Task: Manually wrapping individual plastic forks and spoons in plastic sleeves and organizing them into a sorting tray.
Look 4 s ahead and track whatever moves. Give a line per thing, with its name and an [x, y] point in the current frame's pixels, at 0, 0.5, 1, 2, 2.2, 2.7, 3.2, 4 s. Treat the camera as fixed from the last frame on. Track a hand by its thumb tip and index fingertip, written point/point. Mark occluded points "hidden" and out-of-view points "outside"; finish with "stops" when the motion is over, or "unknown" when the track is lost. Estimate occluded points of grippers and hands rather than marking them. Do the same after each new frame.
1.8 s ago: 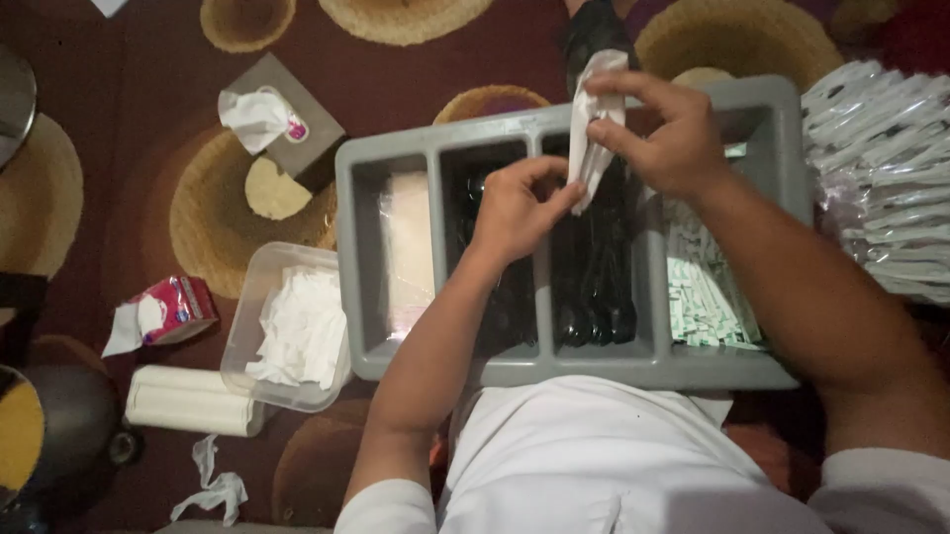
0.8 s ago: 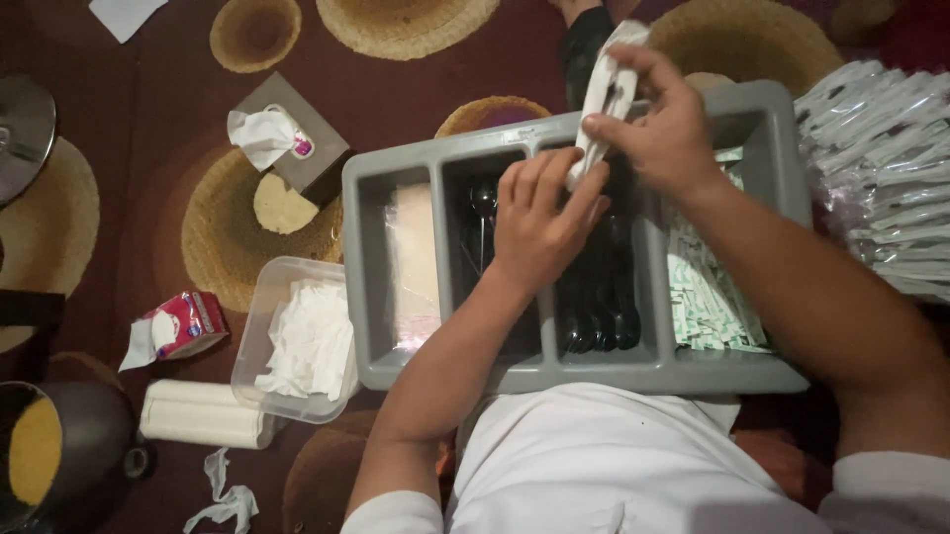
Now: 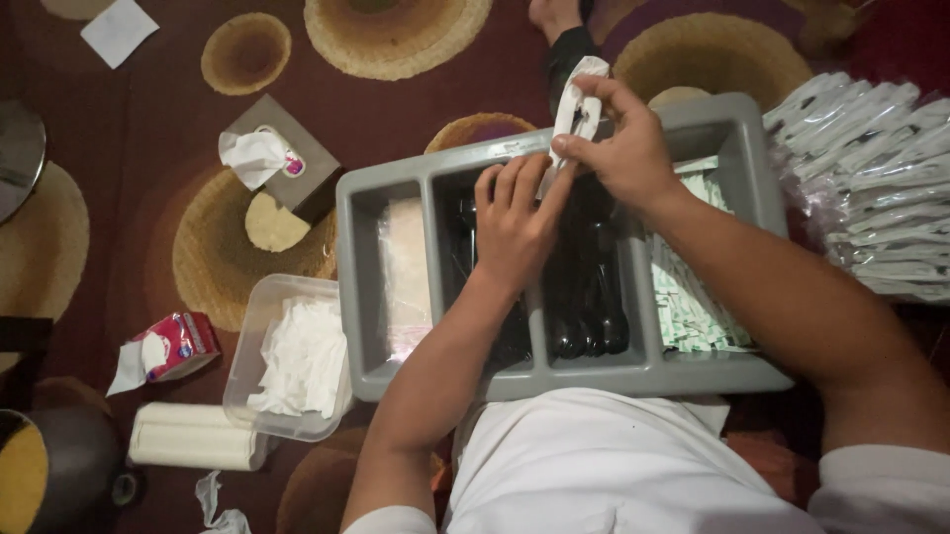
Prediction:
napkin-wrapped black plastic cutlery: [576, 113] [581, 116] [585, 112] [587, 99] [584, 96] [586, 93] [635, 78] [651, 61]
left hand: [550, 188]/[568, 156] [562, 187]/[567, 177] [535, 179]/[533, 160] [551, 187]/[557, 186] [549, 186]/[555, 187] [552, 186]/[560, 210] [451, 173]/[443, 178] [629, 269]/[623, 261]
right hand: [565, 148]/[574, 87] [567, 145]/[580, 82] [572, 138]/[592, 73] [576, 145]/[597, 58] [570, 169]/[595, 50] [571, 162]/[599, 45] [632, 109]/[671, 35] [682, 51]/[703, 32]

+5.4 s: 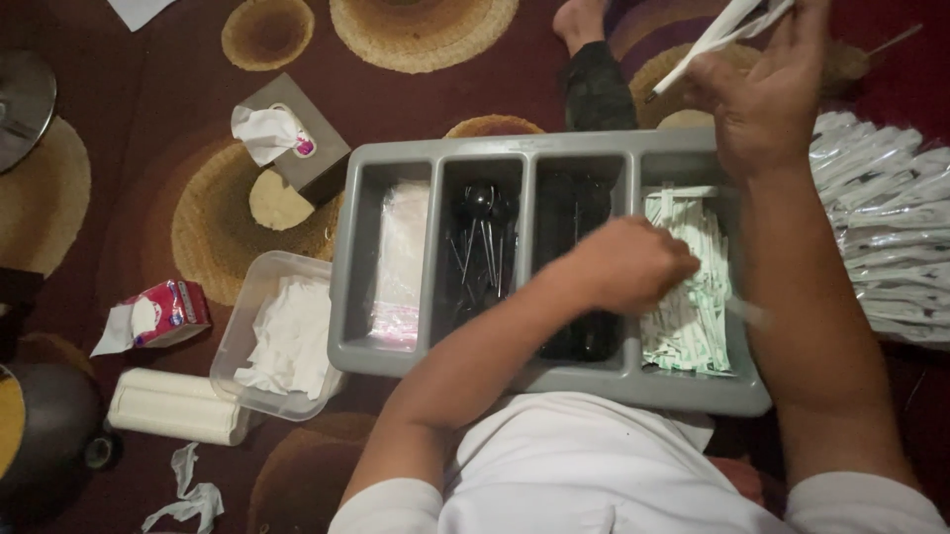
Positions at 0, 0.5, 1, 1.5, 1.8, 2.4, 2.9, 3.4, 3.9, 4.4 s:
napkin-wrapped black plastic cutlery: [724, 33] [670, 59] [654, 66] [650, 66] [644, 70] [642, 74] [642, 75] [648, 72] [651, 82] [641, 91]
green and white toothpick packet: [667, 211] [611, 105] [606, 95] [617, 95] [611, 99] [622, 102] [622, 104] [622, 110] [625, 127] [614, 132]
left hand: [669, 276]/[666, 275] [569, 146]/[578, 162] [584, 144]/[585, 149] [588, 141]/[589, 155] [589, 144]/[583, 162] [594, 151]/[600, 157] [588, 147]/[588, 165] [592, 155]/[583, 172] [456, 192]/[444, 184] [408, 247]/[405, 248]
right hand: [702, 69]/outside [642, 117]/[719, 1] [618, 130]/[690, 14] [610, 133]/[678, 22] [609, 135]/[676, 24] [614, 141]/[671, 29] [621, 135]/[668, 28] [621, 128]/[675, 28] [635, 127]/[680, 38] [624, 138]/[657, 45]

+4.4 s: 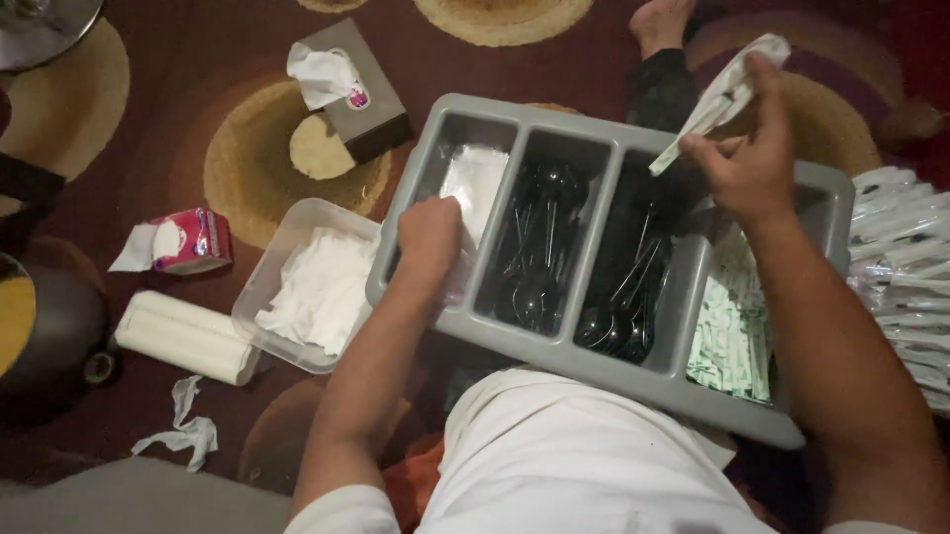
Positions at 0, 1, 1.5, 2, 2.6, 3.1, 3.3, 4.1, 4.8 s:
napkin-wrapped black plastic cutlery: [723, 99] [704, 98] [697, 93] [730, 103] [731, 82] [750, 72] [732, 81] [701, 128] [627, 212]
green and white toothpick packet: [686, 136] [671, 140] [665, 138] [704, 157] [694, 133] [705, 128] [692, 132] [664, 175] [623, 254]
clear plastic sleeve: [466, 215] [460, 215] [491, 130] [614, 126] [643, 165] [653, 165] [636, 170] [617, 162] [622, 97]
left hand: [447, 222]/[443, 223] [461, 205]/[464, 170] [505, 134]/[498, 77] [627, 139]/[612, 74] [653, 197]/[648, 115] [633, 189]/[588, 139] [633, 180]/[618, 156] [610, 148]/[611, 153] [622, 101]/[623, 104]
right hand: [692, 145]/[752, 55] [680, 148]/[733, 56] [668, 148]/[730, 45] [719, 148]/[762, 41] [703, 140]/[766, 32] [714, 135]/[791, 19] [700, 134]/[766, 24] [671, 182]/[731, 83] [633, 262]/[629, 174]

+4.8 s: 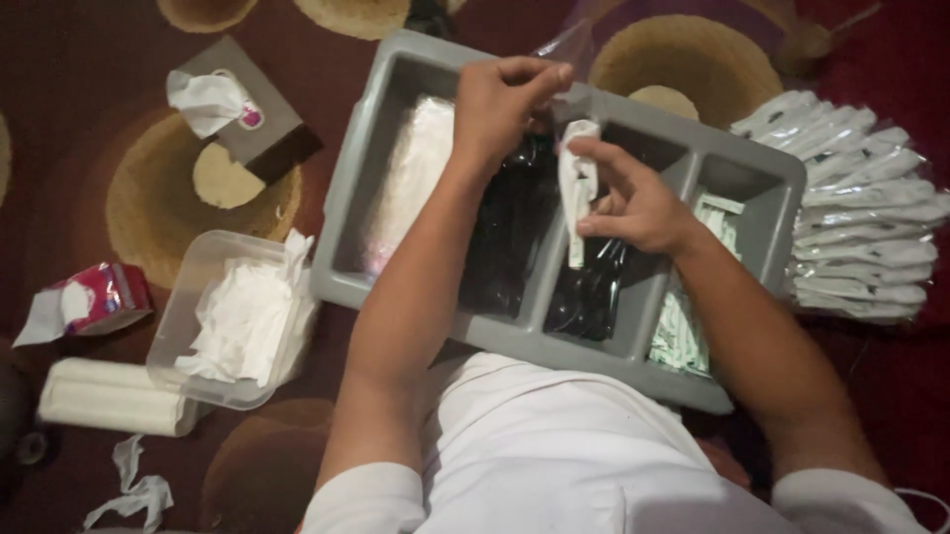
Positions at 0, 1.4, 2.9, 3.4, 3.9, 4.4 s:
napkin-wrapped black plastic cutlery: [577, 187] [575, 172] [576, 149] [576, 146] [578, 139] [597, 125]
green and white toothpick packet: [577, 228] [577, 210] [581, 187] [582, 184] [583, 177] [597, 165]
clear plastic sleeve: [561, 71] [544, 90] [564, 82] [558, 68] [575, 74] [594, 72]
left hand: [562, 75]/[563, 78] [559, 106]/[562, 107] [570, 130]/[566, 94] [578, 136]/[571, 130] [574, 124]/[564, 125] [578, 138]/[576, 115]
right hand: [588, 236]/[575, 149] [586, 220]/[599, 131] [588, 197]/[620, 92] [590, 194]/[622, 92] [589, 187]/[617, 98] [604, 175]/[635, 89]

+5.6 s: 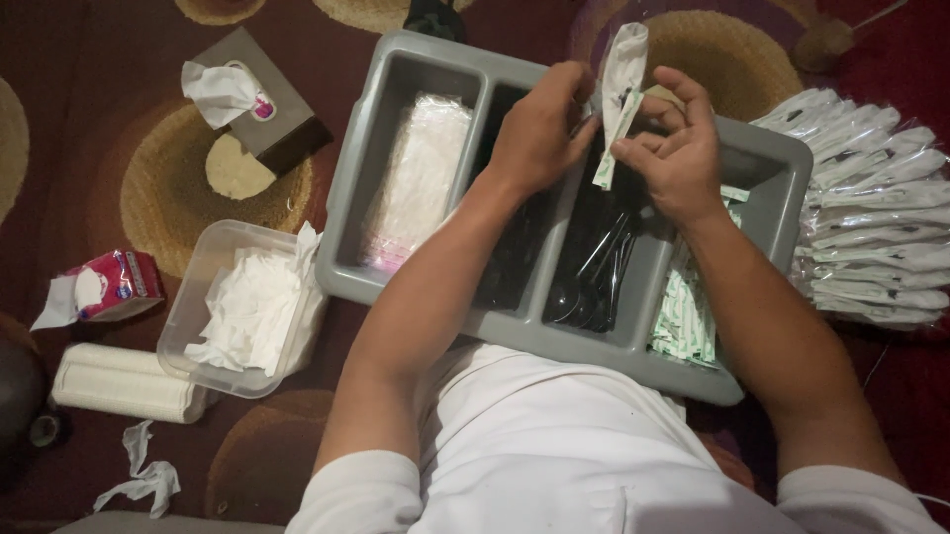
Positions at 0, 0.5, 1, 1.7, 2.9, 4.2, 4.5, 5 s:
napkin-wrapped black plastic cutlery: [620, 95] [626, 93] [624, 98] [619, 102] [632, 91] [570, 60] [569, 62] [590, 49]
green and white toothpick packet: [616, 141] [617, 140] [618, 143] [615, 147] [634, 131] [590, 96] [591, 102] [610, 89]
clear plastic sleeve: [619, 62] [627, 67] [627, 67] [620, 74] [628, 85] [570, 63] [569, 65] [587, 55]
left hand: [588, 125]/[585, 91] [600, 122]/[595, 96] [595, 117]/[594, 94] [586, 102]/[596, 88] [609, 124]/[604, 124] [581, 81]/[577, 66] [585, 86]/[581, 71] [594, 94]/[588, 74]
right hand: [623, 155]/[664, 75] [622, 150]/[668, 74] [624, 155]/[664, 74] [619, 159]/[662, 73] [639, 141]/[733, 48] [612, 151]/[612, 125] [607, 153]/[606, 147] [624, 140]/[620, 130]

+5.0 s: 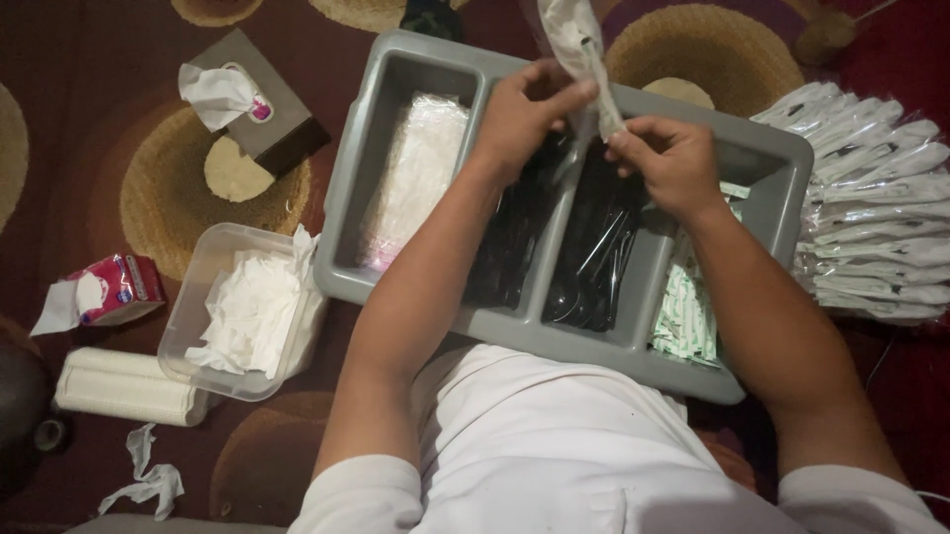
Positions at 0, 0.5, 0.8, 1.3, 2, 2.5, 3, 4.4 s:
napkin-wrapped black plastic cutlery: [582, 53] [570, 61] [573, 61] [557, 46] [572, 61] [587, 72] [567, 84] [558, 95]
green and white toothpick packet: [603, 92] [590, 94] [590, 94] [575, 76] [590, 100] [598, 107] [585, 118] [578, 127]
clear plastic sleeve: [579, 59] [570, 67] [573, 70] [563, 64] [575, 79] [586, 89] [570, 97] [565, 110]
left hand: [586, 97]/[581, 77] [597, 109]/[591, 106] [605, 123]/[590, 128] [590, 109]/[579, 112] [597, 128]/[594, 116] [595, 112]/[589, 87] [510, 37]/[519, 37] [487, 19]/[499, 25]
right hand: [618, 142]/[614, 132] [610, 150]/[613, 154] [603, 157]/[635, 122] [632, 127]/[642, 84] [617, 160]/[634, 97] [613, 158]/[616, 133] [608, 161]/[610, 142] [600, 167]/[602, 146]

